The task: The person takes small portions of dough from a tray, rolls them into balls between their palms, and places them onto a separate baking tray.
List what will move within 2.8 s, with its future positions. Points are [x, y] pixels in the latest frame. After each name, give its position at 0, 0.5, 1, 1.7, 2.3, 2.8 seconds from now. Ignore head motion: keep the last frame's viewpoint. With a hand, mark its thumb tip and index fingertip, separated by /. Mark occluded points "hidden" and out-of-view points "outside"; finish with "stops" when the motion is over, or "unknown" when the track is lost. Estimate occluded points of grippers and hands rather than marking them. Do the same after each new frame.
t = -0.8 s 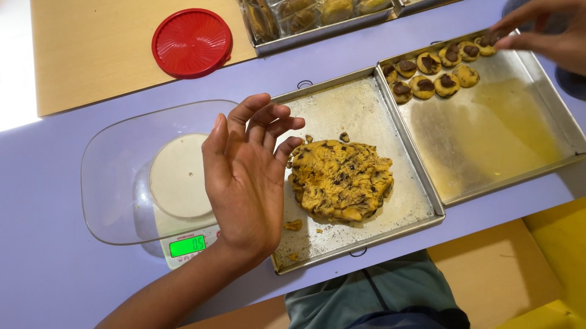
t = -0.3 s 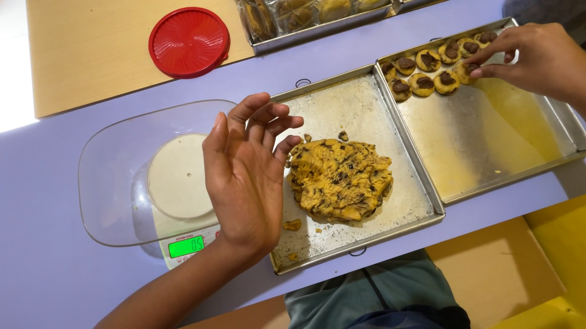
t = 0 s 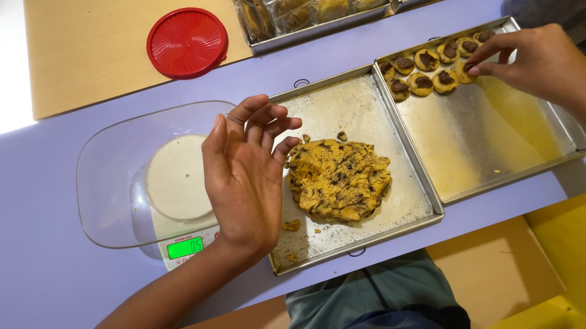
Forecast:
left hand: [218, 122]/[264, 102] [216, 121]/[264, 102] [215, 123]/[262, 102] [211, 121]/[256, 99] [208, 118]/[252, 96] [211, 118]/[250, 97]
right hand: [472, 73]/[472, 61] [481, 65]/[470, 62] [464, 50]/[464, 38] [363, 202]/[345, 160] [360, 181]/[356, 162] [372, 168]/[362, 168]

